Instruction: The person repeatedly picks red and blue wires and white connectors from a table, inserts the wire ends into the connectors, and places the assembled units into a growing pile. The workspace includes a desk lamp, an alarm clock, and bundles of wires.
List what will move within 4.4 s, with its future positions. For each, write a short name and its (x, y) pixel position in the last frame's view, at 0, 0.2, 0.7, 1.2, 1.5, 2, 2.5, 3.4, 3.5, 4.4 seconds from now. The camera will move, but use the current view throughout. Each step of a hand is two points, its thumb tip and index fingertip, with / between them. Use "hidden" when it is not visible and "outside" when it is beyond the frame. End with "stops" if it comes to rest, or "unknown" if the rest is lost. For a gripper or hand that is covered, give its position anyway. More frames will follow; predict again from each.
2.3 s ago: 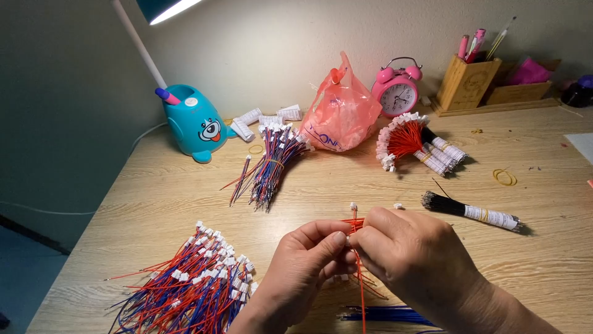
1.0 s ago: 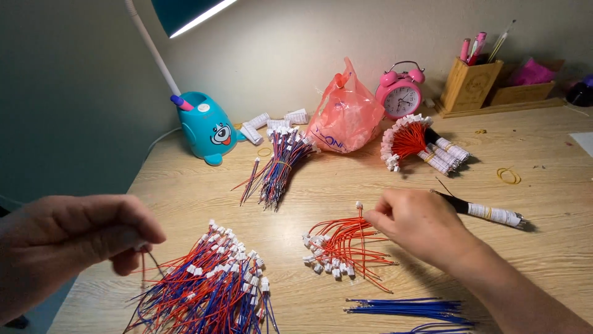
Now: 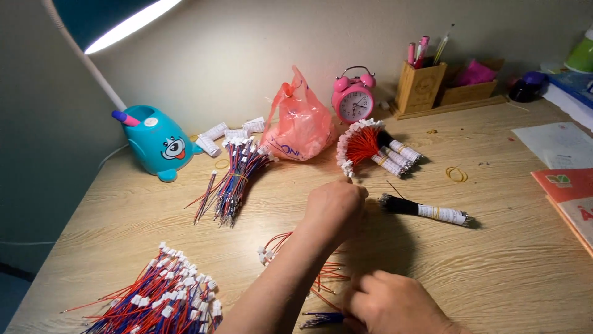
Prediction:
red wire with white connector: (350, 182) (342, 192) (302, 238) (292, 252) (297, 248) (298, 255) (300, 250) (305, 252) stops
blue wire: hidden hidden (325, 253) (305, 247) (306, 246) (306, 250) (308, 248) (317, 248) stops
left hand: (358, 207)/(356, 205) (353, 209)/(354, 210) (273, 199)/(276, 187) (289, 233)/(293, 240) (292, 239)/(300, 234) (292, 239)/(305, 242) (296, 245)/(305, 236) (302, 248)/(311, 239) stops
right hand: (346, 322)/(356, 308) (346, 312)/(360, 306) (335, 265)/(329, 257) (311, 250)/(317, 251) (312, 248)/(317, 248) (313, 249)/(321, 251) (315, 251)/(322, 250) (325, 250)/(328, 246) (327, 247)/(329, 243) (315, 255)/(326, 251)

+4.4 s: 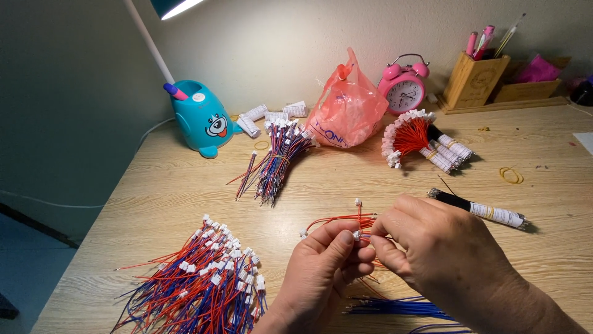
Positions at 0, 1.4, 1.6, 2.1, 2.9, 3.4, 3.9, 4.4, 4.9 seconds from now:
red wire with white connector: (359, 221) (359, 221) (359, 221) (368, 194) (339, 220) (348, 238) (360, 252) (365, 256) (365, 249)
blue wire: hidden hidden hidden (414, 253) (376, 200) (355, 211) (355, 216) stops
left hand: (350, 234)/(358, 225) (178, 247)/(173, 271) (222, 259)/(220, 260) (366, 209)/(357, 195) (323, 201)/(328, 189) (326, 210)/(327, 199) (332, 213)/(332, 202) stops
right hand: (370, 241)/(381, 238) (394, 309)/(394, 286) (389, 302)/(394, 301) (421, 265)/(436, 270) (385, 208)/(385, 207) (363, 214)/(367, 218) (363, 217)/(368, 219) stops

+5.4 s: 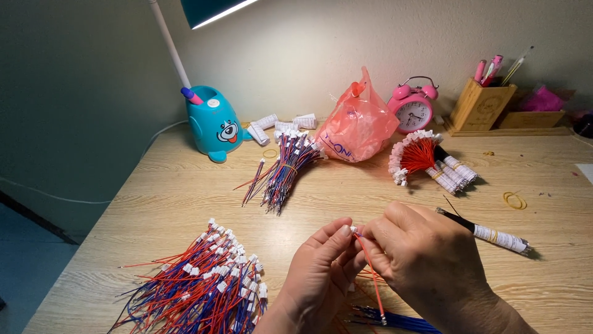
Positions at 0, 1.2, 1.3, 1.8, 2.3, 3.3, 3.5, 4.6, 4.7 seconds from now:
blue wire: (359, 232) hidden hidden (357, 232) (328, 269) outside outside hidden hidden
red wire with white connector: hidden hidden hidden hidden hidden hidden hidden (340, 237) (349, 227)
left hand: (348, 231)/(348, 222) (349, 232)/(349, 220) (349, 233)/(350, 221) (343, 228)/(344, 217) (346, 230)/(346, 218) (244, 248)/(250, 238) (304, 252)/(309, 243) (334, 238)/(331, 237) (337, 228)/(336, 222)
right hand: (361, 237)/(374, 237) (363, 229)/(375, 243) (361, 230)/(375, 243) (360, 235)/(374, 244) (366, 236)/(372, 241) (388, 318)/(398, 317) (392, 318)/(401, 318) (414, 233)/(407, 231) (412, 225)/(406, 224)

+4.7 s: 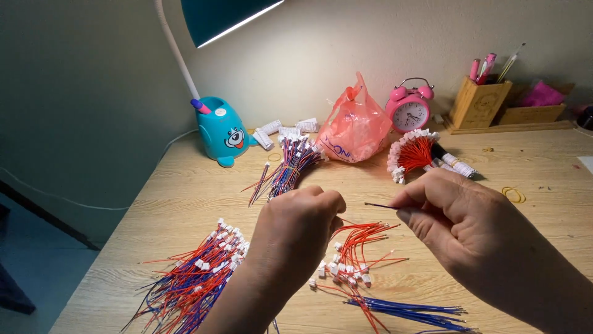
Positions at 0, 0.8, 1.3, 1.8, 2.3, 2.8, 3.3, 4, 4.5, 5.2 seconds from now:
red wire with white connector: (347, 221) (347, 223) (350, 226) (351, 226) (352, 227) (349, 225) (240, 203) (237, 262) hidden hidden
blue wire: (387, 207) (361, 223) (362, 226) (363, 226) (357, 227) (304, 220) (241, 211) (234, 286) hidden hidden
red wire with white connector: hidden hidden hidden hidden hidden hidden hidden (366, 285) (373, 259) (386, 284)
left hand: (336, 222)/(334, 215) (338, 220)/(345, 212) (343, 225)/(349, 216) (342, 223)/(349, 216) (345, 224)/(348, 217) (345, 227)/(345, 217) (229, 182)/(236, 162) (234, 269)/(234, 253) (362, 258)/(363, 256) (339, 239)/(340, 243)
right hand: (401, 215)/(396, 214) (369, 225)/(376, 232) (371, 228)/(383, 235) (370, 229)/(383, 235) (360, 227)/(373, 235) (353, 226)/(365, 234) (386, 270)/(390, 260) (368, 286)/(384, 292) (391, 271)/(396, 274) outside

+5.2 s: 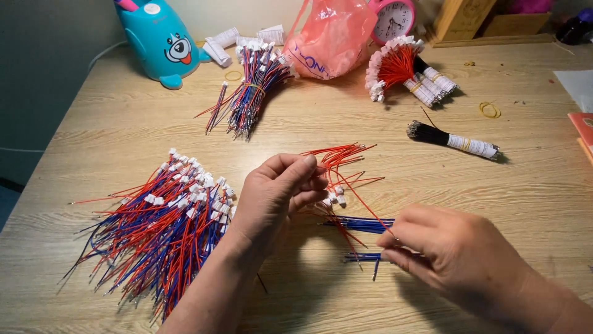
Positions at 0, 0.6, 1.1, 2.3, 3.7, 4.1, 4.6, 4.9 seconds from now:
red wire with white connector: (363, 204) (323, 152) (360, 176) (329, 174) (331, 178) (329, 174) (327, 171) (367, 194)
blue wire: hidden (385, 245) (376, 129) (339, 171) (364, 175) (362, 176) (363, 172) (339, 170)
left hand: (312, 161)/(314, 166) (304, 159)/(312, 160) (308, 164)/(307, 155) (319, 176)/(322, 163) (322, 180)/(325, 168) (319, 176)/(323, 165) (318, 174)/(320, 163) (323, 180)/(326, 169)
right hand: (382, 255)/(387, 251) (388, 243)/(393, 245) (400, 143)/(384, 132) (345, 171)/(354, 176) (345, 176)/(348, 186) (340, 178)/(344, 189) (337, 173)/(348, 186) (345, 170)/(347, 180)

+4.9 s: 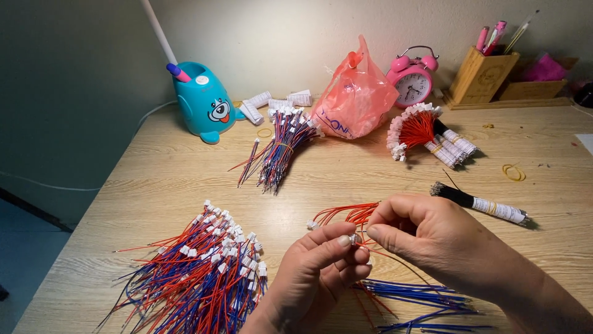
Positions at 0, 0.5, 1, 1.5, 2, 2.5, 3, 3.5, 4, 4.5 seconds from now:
red wire with white connector: (394, 259) (392, 274) (382, 275) (364, 279) (350, 233) (351, 233) (91, 215) (244, 242) hidden hidden
blue wire: (365, 232) (361, 241) (360, 236) (374, 240) (304, 246) (211, 255) (82, 267) (241, 299) hidden hidden
red wire with white connector: hidden hidden hidden hidden hidden hidden hidden hidden (341, 240) (348, 198)
blue wire: hidden hidden hidden hidden hidden hidden hidden hidden (392, 317) (374, 181)
left hand: (349, 242)/(352, 229) (346, 239)/(349, 226) (346, 239)/(349, 226) (345, 237)/(345, 224) (344, 235)/(344, 223) (344, 236)/(344, 222) (83, 173)/(96, 172) (238, 245)/(244, 231) (339, 246)/(328, 242) (331, 207)/(327, 213)
right hand: (371, 232)/(374, 242) (364, 239)/(371, 251) (366, 239)/(374, 248) (360, 240)/(369, 246) (356, 238)/(361, 246) (361, 238)/(370, 248) (402, 259)/(397, 262) (409, 326)/(414, 320) (405, 314)/(407, 312) (392, 181)/(380, 184)

